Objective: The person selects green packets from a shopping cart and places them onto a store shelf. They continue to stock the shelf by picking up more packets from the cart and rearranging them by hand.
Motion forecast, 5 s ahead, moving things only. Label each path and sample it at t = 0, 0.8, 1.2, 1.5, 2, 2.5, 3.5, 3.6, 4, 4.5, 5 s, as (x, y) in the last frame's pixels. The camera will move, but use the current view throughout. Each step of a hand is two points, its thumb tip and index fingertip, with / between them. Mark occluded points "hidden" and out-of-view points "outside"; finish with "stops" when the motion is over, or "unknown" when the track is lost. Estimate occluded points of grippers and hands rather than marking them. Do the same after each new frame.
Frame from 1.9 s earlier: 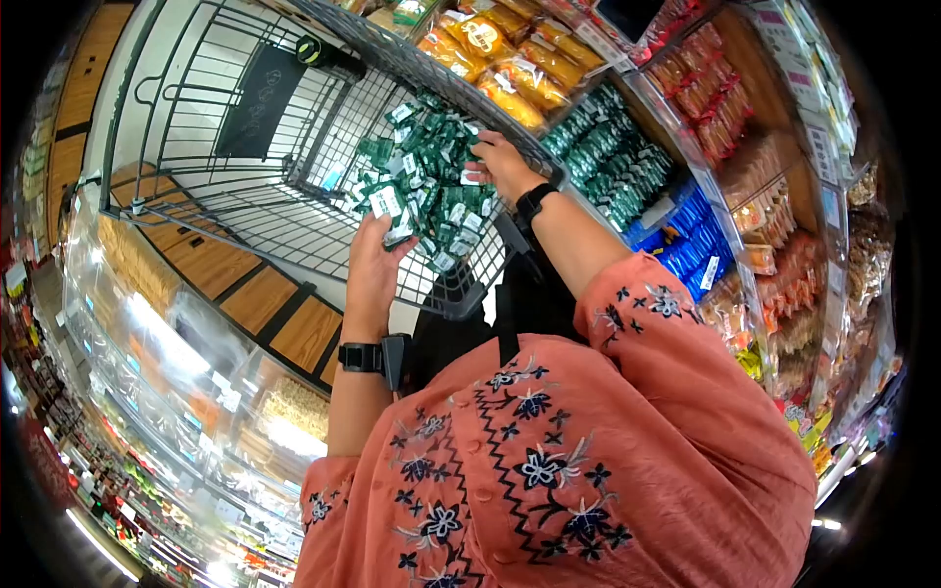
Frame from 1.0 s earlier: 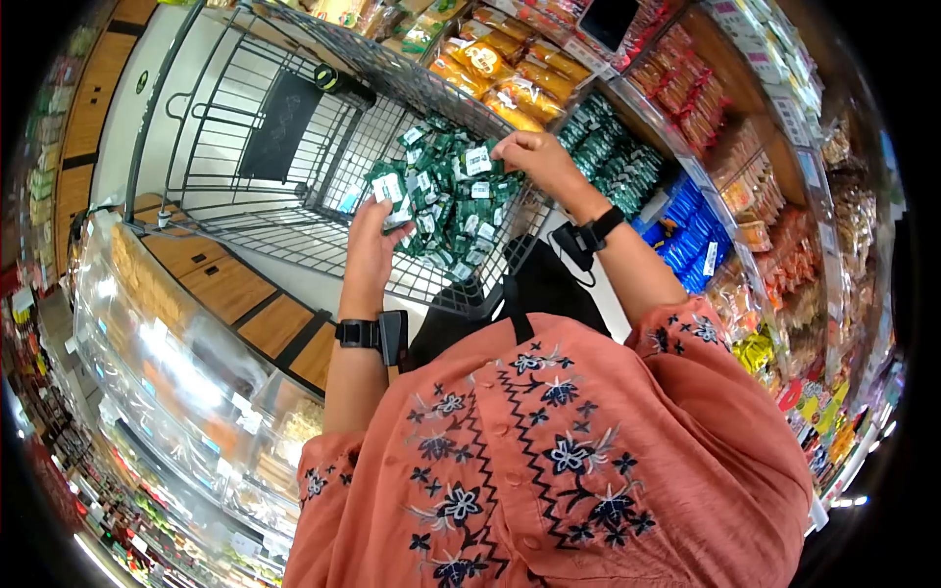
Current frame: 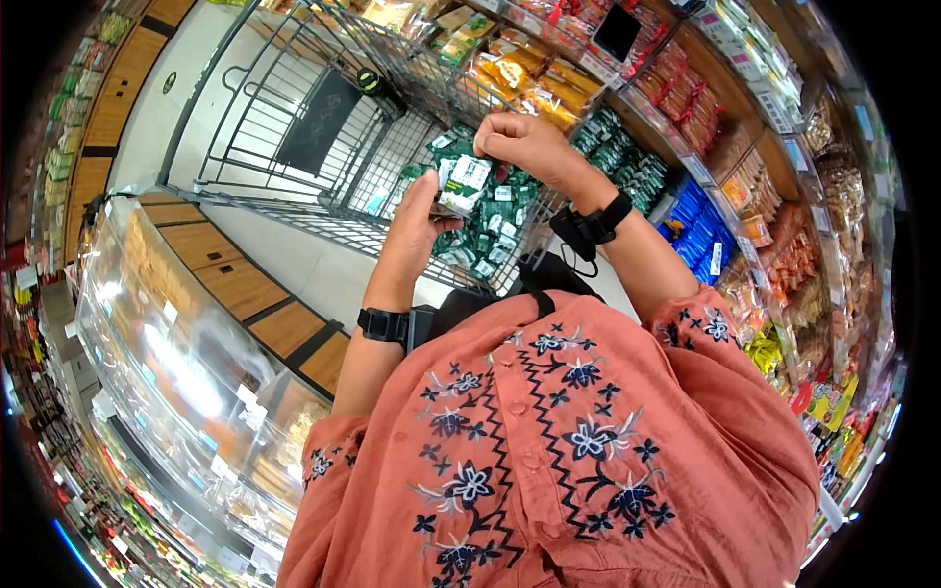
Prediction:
bunch of green packets: (462, 184) (473, 149) (492, 144) (495, 141) (518, 136) (613, 144) (609, 138) (608, 138) (604, 135) hidden hidden
left hand: (432, 176)/(453, 174) (481, 151)/(438, 130) (500, 144)/(486, 134) (501, 138)/(479, 126) (509, 135)/(522, 139) (534, 137)/(520, 140) (544, 165)/(535, 169) (541, 170)/(533, 174) (541, 181)/(534, 188) (539, 182)/(534, 191) (470, 174)/(462, 180)
right hand: (479, 140)/(481, 155) (492, 126)/(468, 163) (515, 138)/(490, 152) (514, 141)/(489, 146) (535, 153)/(530, 141) (611, 150)/(631, 141) (595, 153)/(620, 134) (595, 153)/(619, 137) (591, 147)/(611, 129) (598, 154)/(618, 137) (570, 135)/(563, 138)

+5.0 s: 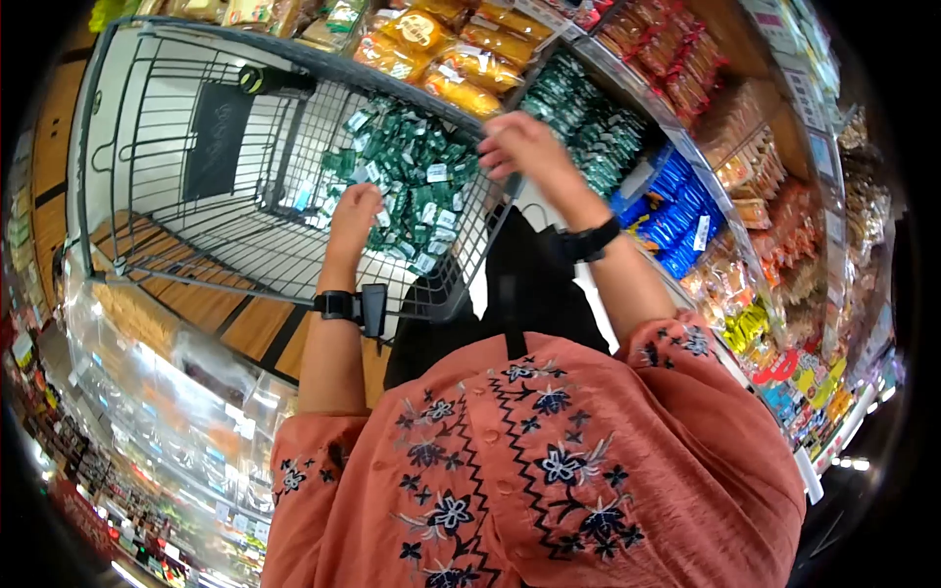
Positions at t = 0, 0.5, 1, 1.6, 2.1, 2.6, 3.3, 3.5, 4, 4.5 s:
bunch of green packets: hidden hidden hidden hidden hidden (391, 147) (378, 188) (365, 201) (317, 225) (307, 251)
left hand: (375, 187)/(373, 186) (379, 180)/(362, 169) (399, 168)/(379, 156) (401, 170)/(383, 157) (403, 167)/(385, 157) (405, 153)/(380, 145) (357, 197)/(359, 189) (341, 217)/(347, 203) (320, 233)/(333, 217) (287, 250)/(311, 234)
right hand: (494, 129)/(488, 129) (425, 204)/(426, 206) (549, 130)/(543, 130) (513, 136)/(512, 127) (504, 129)/(509, 123) (541, 118)/(536, 122) (419, 171)/(419, 169) (381, 173)/(379, 171) (341, 223)/(340, 230) (406, 182)/(401, 165)

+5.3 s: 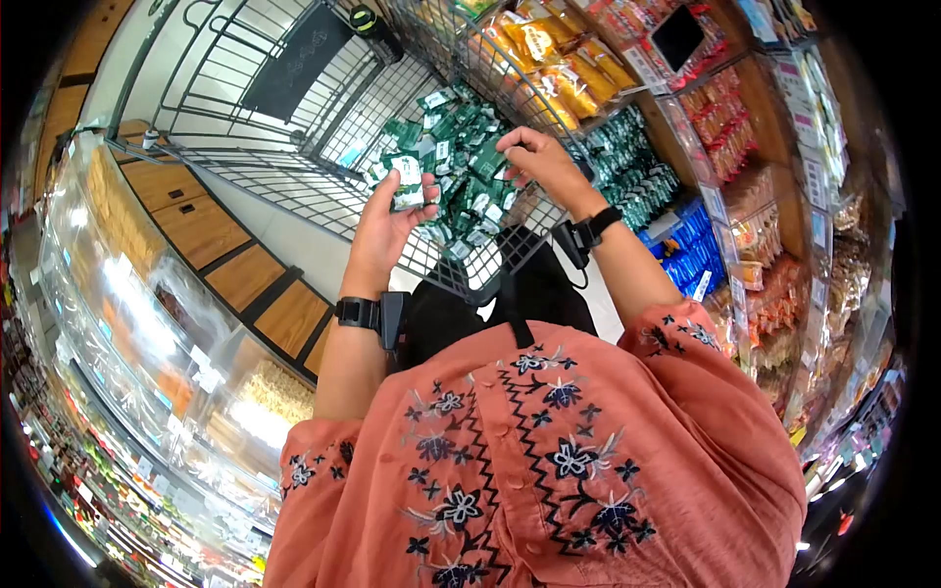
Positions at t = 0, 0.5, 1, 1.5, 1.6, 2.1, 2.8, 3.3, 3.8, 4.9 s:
bunch of green packets: (406, 181) (457, 182) (445, 190) (452, 201) (452, 188) (444, 149) (403, 182) (416, 190) (420, 188) (462, 201)
left hand: (394, 173)/(418, 170) (451, 174)/(469, 167) (431, 183)/(457, 182) (424, 175)/(452, 174) (417, 170)/(448, 171) (424, 148)/(443, 142) (391, 172)/(410, 170) (410, 179)/(425, 178) (412, 174)/(430, 172) (452, 200)/(469, 179)
right hand: (508, 153)/(501, 150) (501, 183)/(493, 179) (476, 188)/(475, 159) (474, 178)/(476, 173) (484, 164)/(481, 155) (469, 158)/(470, 150) (511, 152)/(508, 130) (517, 142)/(511, 128) (536, 162)/(539, 159) (510, 169)/(493, 174)

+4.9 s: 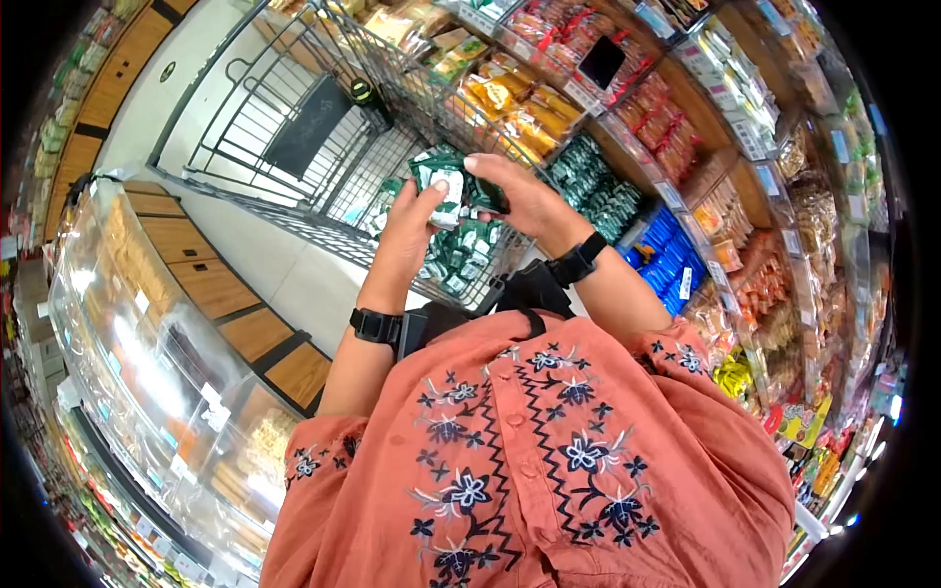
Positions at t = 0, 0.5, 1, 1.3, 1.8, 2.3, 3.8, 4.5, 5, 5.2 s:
bunch of green packets: (445, 187) (416, 216) (539, 238) (574, 233) (624, 208) (602, 210) (574, 171) (582, 173) hidden hidden
left hand: (438, 184)/(449, 175) (409, 206)/(426, 194) (538, 227)/(542, 217) (572, 220)/(573, 210) (645, 202)/(612, 192) (646, 230)/(606, 202) (514, 244)/(499, 246) (527, 245)/(517, 250) (516, 239)/(509, 246) (480, 213)/(477, 219)
right hand: (474, 156)/(465, 167) (529, 132)/(485, 137) (610, 159)/(580, 171) (660, 170)/(633, 189) (656, 185)/(618, 188) (628, 191)/(580, 181) (561, 195)/(571, 168) (568, 193)/(578, 170) (580, 194)/(582, 180) (594, 198)/(591, 192)

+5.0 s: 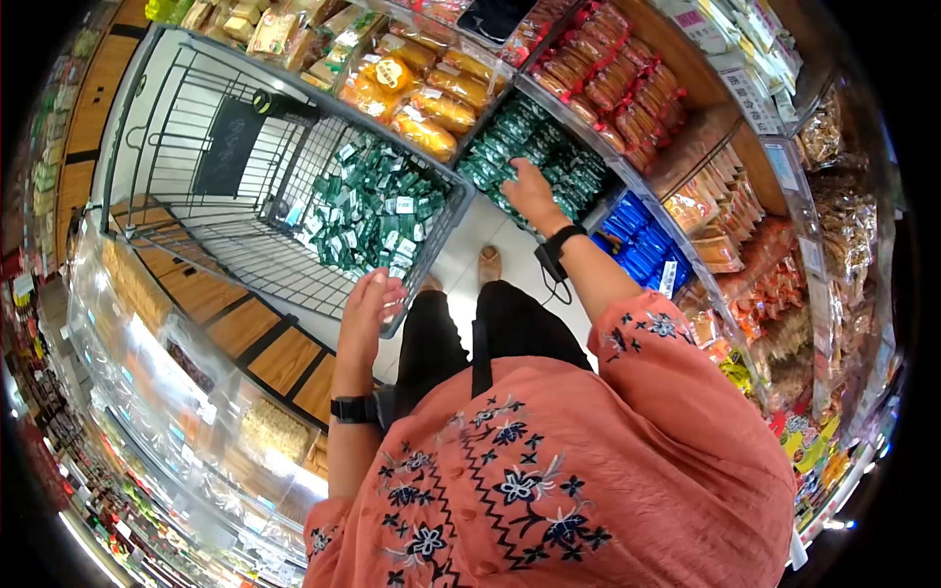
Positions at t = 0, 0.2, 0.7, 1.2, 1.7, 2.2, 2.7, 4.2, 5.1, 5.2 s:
green packet: hidden hidden hidden (362, 202) (331, 200) (417, 189) (517, 199) (501, 190) (490, 177) (490, 177)
left hand: (378, 274)/(388, 272) (336, 249)/(348, 247) (352, 219)/(345, 210) (366, 217)/(369, 202) (341, 200)/(337, 196) (416, 210)/(407, 188) (512, 214)/(508, 191) (494, 181)/(477, 185) (490, 169)/(478, 171) (489, 166)/(475, 167)
right hand: (509, 180)/(514, 159) (510, 192)/(513, 181) (420, 224)/(418, 225) (423, 246)/(422, 246) (400, 241)/(401, 237) (433, 209)/(434, 196) (536, 199)/(533, 192) (511, 201)/(508, 184) (489, 187)/(496, 186) (487, 185)/(496, 186)

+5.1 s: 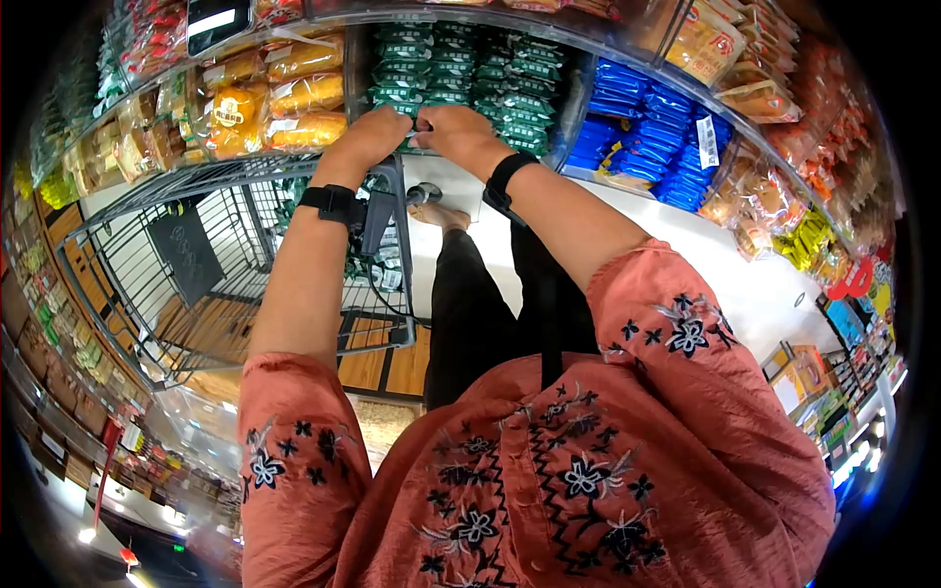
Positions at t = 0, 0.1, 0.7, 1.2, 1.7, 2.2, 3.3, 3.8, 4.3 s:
green packet: (412, 126) (412, 125) (390, 133) (390, 133) hidden hidden hidden hidden hidden
green packet: hidden hidden hidden hidden hidden hidden (316, 226) (298, 269) (290, 395)
left hand: (403, 121)/(397, 126) (401, 116)/(391, 124) (358, 107)/(356, 103) (348, 142)/(348, 134) (336, 193)/(339, 183) (339, 241)/(339, 232) (349, 234)/(326, 221) (305, 273)/(306, 258) (278, 393)/(281, 381)
right hand: (414, 143)/(425, 134) (411, 142)/(425, 132) (404, 147)/(430, 133) (401, 144)/(432, 119) (396, 141)/(429, 117) (394, 141)/(430, 113) (344, 266)/(344, 258) (319, 287)/(322, 277) (396, 73)/(396, 64)

